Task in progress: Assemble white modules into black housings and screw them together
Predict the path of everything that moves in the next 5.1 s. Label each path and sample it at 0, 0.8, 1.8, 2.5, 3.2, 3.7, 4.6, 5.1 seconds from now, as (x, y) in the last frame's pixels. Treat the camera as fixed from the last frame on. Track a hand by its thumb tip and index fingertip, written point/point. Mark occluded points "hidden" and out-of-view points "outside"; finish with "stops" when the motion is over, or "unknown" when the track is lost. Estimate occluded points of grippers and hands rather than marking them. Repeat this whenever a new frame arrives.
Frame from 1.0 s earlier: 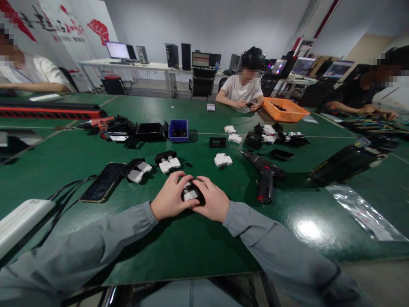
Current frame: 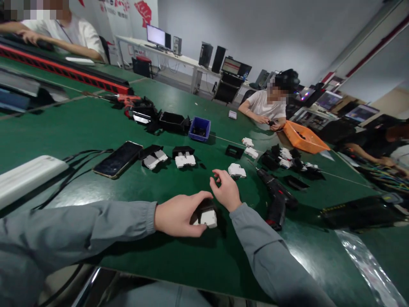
white module: (208, 218) (201, 200) (205, 206) (205, 210) (202, 185) (206, 194) (195, 183) (202, 188)
black housing: (203, 209) (204, 210) (208, 215) (207, 219) (196, 182) (199, 190) (193, 180) (195, 185)
left hand: (204, 224)/(212, 201) (200, 207)/(210, 201) (203, 213)/(215, 204) (204, 218)/(214, 207) (207, 197)/(203, 175) (206, 208)/(209, 177) (197, 188)/(199, 176) (204, 198)/(205, 177)
right hand: (212, 179)/(211, 172) (213, 183)/(210, 183) (200, 170)/(199, 172) (212, 191)/(208, 184) (220, 190)/(219, 194) (205, 201)/(210, 200) (216, 196)/(214, 193) (209, 200)/(209, 201)

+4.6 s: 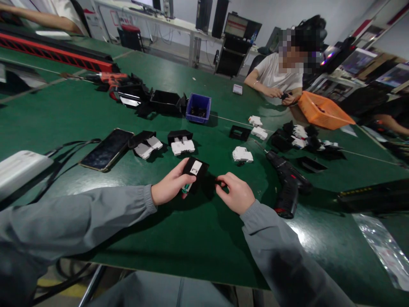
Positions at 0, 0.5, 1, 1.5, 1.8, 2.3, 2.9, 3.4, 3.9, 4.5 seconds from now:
white module: (194, 171) (201, 177) (203, 181) (203, 182) (204, 182) (199, 178) (200, 176) (200, 174) (203, 182) (204, 185)
black housing: (190, 169) (193, 175) (194, 178) (194, 178) (194, 178) (191, 176) (191, 173) (193, 168) (198, 173) (200, 177)
left hand: (196, 178)/(198, 163) (203, 189)/(204, 165) (204, 195)/(206, 167) (204, 195)/(207, 167) (204, 195)/(207, 167) (201, 192)/(203, 165) (202, 189)/(201, 164) (198, 184)/(201, 157) (198, 191)/(209, 160) (200, 195)/(209, 164)
right hand: (219, 184)/(216, 181) (209, 192)/(209, 193) (205, 193)/(209, 197) (208, 196)/(207, 202) (207, 195)/(208, 200) (216, 185)/(218, 189) (217, 178)/(214, 177) (211, 193)/(208, 189) (205, 200)/(199, 200) (203, 200)/(199, 201)

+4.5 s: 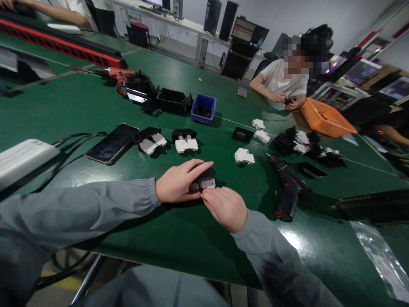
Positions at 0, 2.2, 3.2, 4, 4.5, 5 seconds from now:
white module: (206, 183) (207, 184) (190, 154) (186, 153) stops
black housing: (203, 176) (202, 177) (181, 153) (177, 151) stops
black cordless drill: (289, 182) (331, 177) (268, 190) (264, 196) stops
left hand: (202, 193)/(213, 164) (200, 196)/(209, 166) (194, 162)/(190, 141) stops
right hand: (205, 198)/(201, 199) (333, 183)/(321, 179) (269, 183)/(257, 199) (265, 190)/(251, 199) (267, 191)/(250, 203) (266, 192)/(250, 205)

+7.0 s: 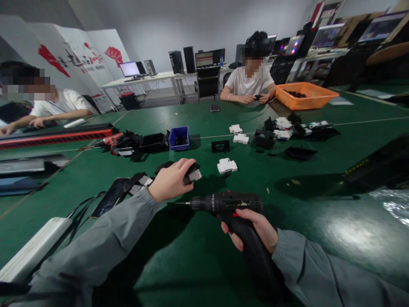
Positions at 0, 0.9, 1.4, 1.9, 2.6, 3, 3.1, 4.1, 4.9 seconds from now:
white module: (195, 175) (203, 172) stops
black housing: (190, 171) (202, 163) stops
black cordless drill: (238, 212) (276, 179) (279, 180) (281, 183) (284, 187) stops
white module: (174, 175) (174, 175) (174, 175) (174, 175) (174, 175) (174, 175) (174, 175) (170, 176) (198, 202)
black housing: (164, 166) (164, 166) (164, 166) (164, 166) (164, 166) (164, 166) (164, 166) (164, 170) (186, 195)
left hand: (191, 183)/(195, 161) (178, 217)/(182, 217) (187, 254)/(183, 254) (186, 256)/(183, 254) outside outside outside outside/(184, 300) (165, 199)/(166, 196)
right hand: (234, 208)/(222, 223) (279, 173)/(265, 179) (268, 178)/(260, 179) unknown

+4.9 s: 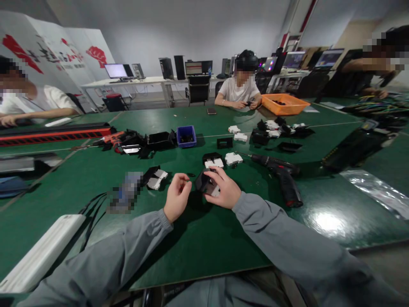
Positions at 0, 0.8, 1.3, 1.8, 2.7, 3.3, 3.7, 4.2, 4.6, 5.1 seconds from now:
white module: (214, 189) (220, 191) (224, 177) (216, 185) (196, 196) (199, 229) (198, 203) (198, 190) (199, 188) (185, 181)
black housing: (204, 182) (192, 184) (189, 182) (196, 187) (203, 199) (206, 237) (206, 206) (192, 187) (192, 186) (181, 181)
small black clip: hidden hidden hidden hidden hidden (194, 179) (222, 175) hidden hidden hidden
left hand: (192, 183)/(192, 181) (190, 178)/(192, 174) (188, 176)/(190, 173) (199, 187)/(198, 175) (199, 201)/(211, 195) (195, 241)/(219, 234) (198, 202)/(214, 198) (207, 192)/(199, 176) (206, 190)/(200, 174) (192, 179)/(188, 178)
right hand: (206, 194)/(203, 174) (219, 202)/(212, 177) (230, 176)/(220, 172) (221, 194)/(215, 178) (217, 192)/(212, 180) (199, 182)/(196, 180) (223, 178)/(223, 178) (221, 185)/(223, 184) (220, 185)/(214, 179) (215, 190)/(208, 186)

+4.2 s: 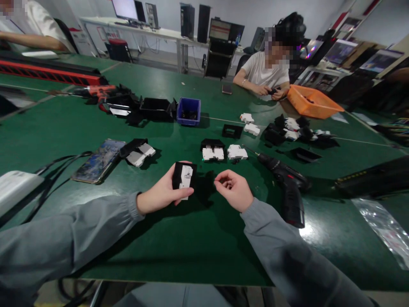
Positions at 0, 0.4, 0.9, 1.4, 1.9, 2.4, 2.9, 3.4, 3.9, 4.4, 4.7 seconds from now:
white module: (186, 180) (187, 177) (172, 166) (178, 167) (186, 177) (189, 179) (192, 182) (193, 186) (191, 190) (192, 190) (190, 187)
black housing: (179, 175) (180, 174) (166, 165) (171, 165) (178, 174) (180, 178) (184, 179) (185, 183) (183, 186) (183, 187) (182, 183)
left hand: (195, 188)/(191, 164) (194, 185)/(192, 162) (179, 167)/(176, 163) (188, 177)/(180, 158) (192, 193)/(188, 157) (192, 196)/(190, 159) (194, 200)/(194, 161) (192, 202)/(195, 161) (188, 203)/(198, 172) stops
right hand: (215, 181)/(217, 180) (213, 182)/(208, 172) (205, 184)/(199, 178) (209, 182)/(209, 181) (201, 196)/(202, 192) (200, 192)/(199, 188) (199, 192)/(200, 196) (198, 196)/(201, 199) (199, 199)/(208, 207) (207, 185)/(215, 187) (214, 184)/(217, 187)

